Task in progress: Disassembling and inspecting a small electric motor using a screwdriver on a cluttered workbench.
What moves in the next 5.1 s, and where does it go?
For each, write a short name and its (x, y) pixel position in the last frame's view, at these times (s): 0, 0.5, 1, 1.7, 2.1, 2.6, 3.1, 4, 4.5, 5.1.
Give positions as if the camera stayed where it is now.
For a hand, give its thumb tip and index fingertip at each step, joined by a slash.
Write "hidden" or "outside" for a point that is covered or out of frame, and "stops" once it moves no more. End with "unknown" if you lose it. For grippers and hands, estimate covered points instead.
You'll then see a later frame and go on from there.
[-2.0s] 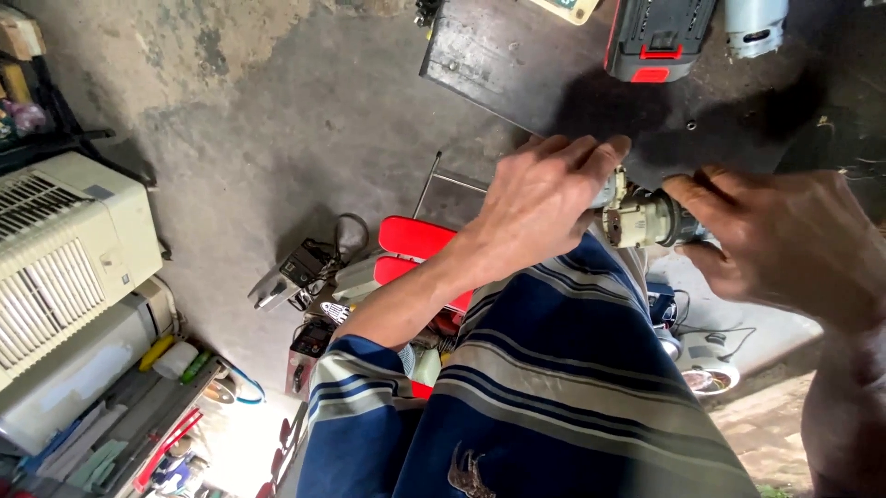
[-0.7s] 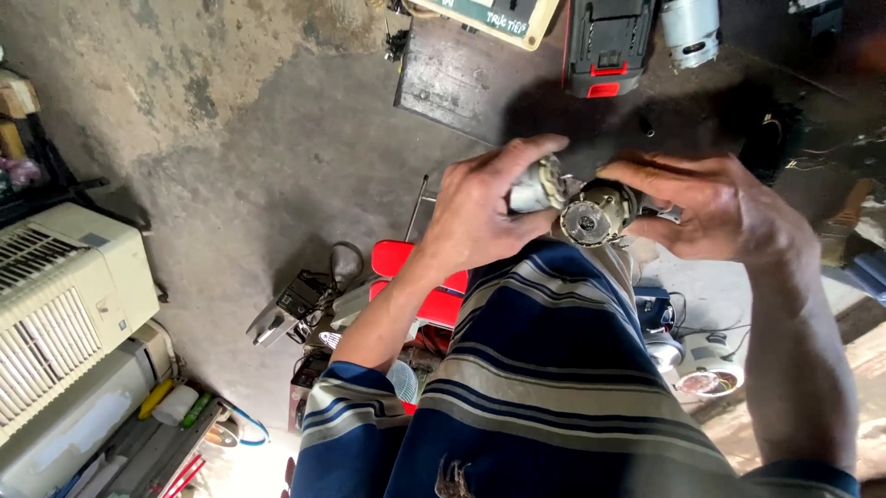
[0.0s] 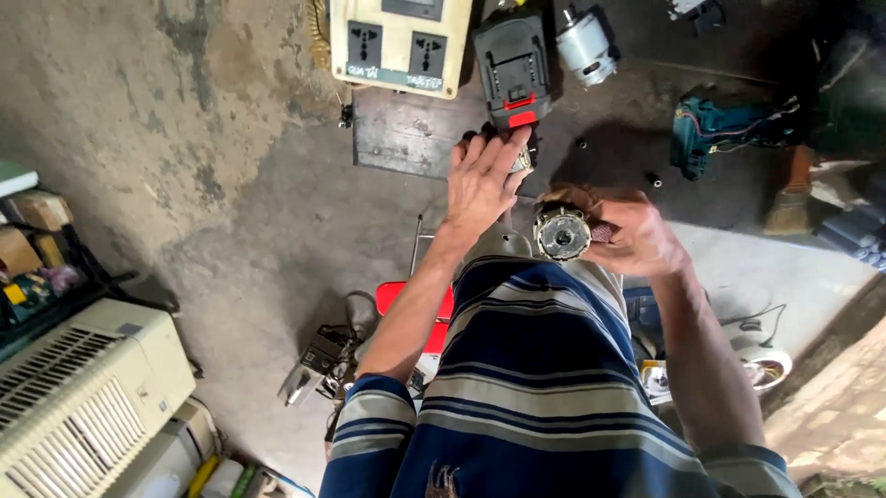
silver motor with cream mounting plate: (518, 159) (560, 148) (588, 146) (580, 154) stops
cream and black drill gearbox with chuck: (563, 231) (607, 260) (637, 296) (685, 327) (668, 318) (656, 311) (575, 272) (528, 255) (541, 231) (596, 228)
left hand: (530, 167)/(529, 131) (575, 159)/(566, 122) (598, 163)/(594, 122) (575, 198)/(565, 167) (671, 357)/(664, 289) (693, 326)/(688, 289) (591, 287)/(590, 270) (546, 262)/(534, 249) (566, 245)/(555, 213) (628, 234)/(612, 189)
right hand: (570, 255)/(557, 216) (598, 274)/(600, 232) (631, 306)/(636, 271) (674, 335)/(688, 304) (662, 330)/(677, 299) (630, 329)/(661, 292) (625, 310)/(633, 290) outside outside outside

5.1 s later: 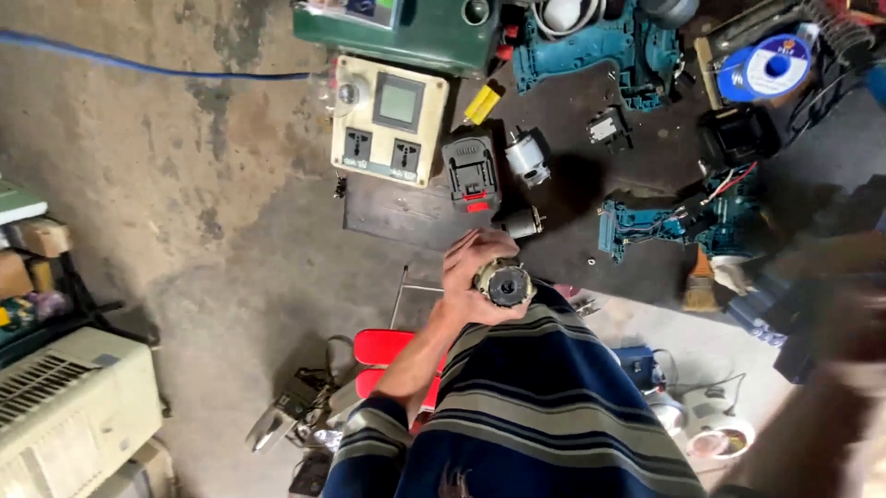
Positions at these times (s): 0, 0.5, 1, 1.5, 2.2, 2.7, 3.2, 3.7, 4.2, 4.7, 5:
cream and black drill gearbox with chuck: (504, 282) (489, 290) (476, 297) (472, 308) (475, 292) (476, 293) (473, 293) (467, 289) (457, 290) (451, 300) (450, 302)
small blue screwdriver: hidden (534, 314) (467, 350) (470, 344) (490, 319) (477, 313) (481, 307) (487, 293) (477, 295) (482, 305) (479, 308)
left hand: (529, 289)/(514, 254) (523, 295)/(485, 258) (510, 310)/(468, 265) (506, 321)/(465, 274) (505, 309)/(467, 260) (492, 297)/(465, 260) (485, 296)/(461, 261) (483, 291)/(457, 255) (467, 300)/(441, 261) (457, 297)/(441, 268) (460, 301)/(446, 271)
right hand: (830, 296)/(802, 263) (570, 315)/(562, 309) (488, 346)/(492, 347) (489, 337)/(501, 348) (514, 303)/(522, 319) (493, 286)/(503, 308) (492, 288)/(506, 299) (490, 272)/(507, 285) (485, 274)/(493, 289) (505, 283)/(504, 298) (500, 287)/(496, 294)

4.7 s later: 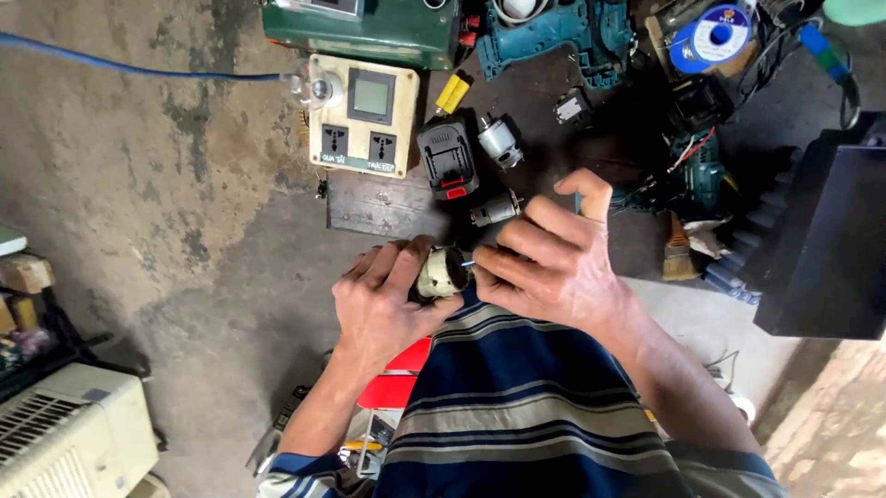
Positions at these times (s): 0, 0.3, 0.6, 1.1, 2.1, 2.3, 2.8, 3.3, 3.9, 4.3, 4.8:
small blue screwdriver: (468, 264) (465, 267) (461, 266) (454, 267) (447, 280) (442, 278) (447, 272) (452, 272) (456, 267) (460, 258) (466, 255)
left hand: (446, 271)/(428, 242) (449, 273)/(432, 244) (442, 279)/(430, 244) (439, 279)/(423, 246) (462, 300)/(430, 249) (456, 285)/(429, 247) (444, 276)/(429, 242) (446, 275)/(432, 243) (439, 276)/(429, 242) (446, 277)/(423, 242) (455, 271)/(424, 242)
right hand: (488, 241)/(488, 256) (484, 245)/(480, 253) (476, 243)/(479, 251) (472, 244)/(473, 257) (473, 260)/(473, 272) (466, 261)/(467, 271) (468, 253)/(470, 265) (470, 251)/(474, 263) (477, 244)/(476, 256) (471, 234)/(472, 251) (481, 233)/(481, 251)

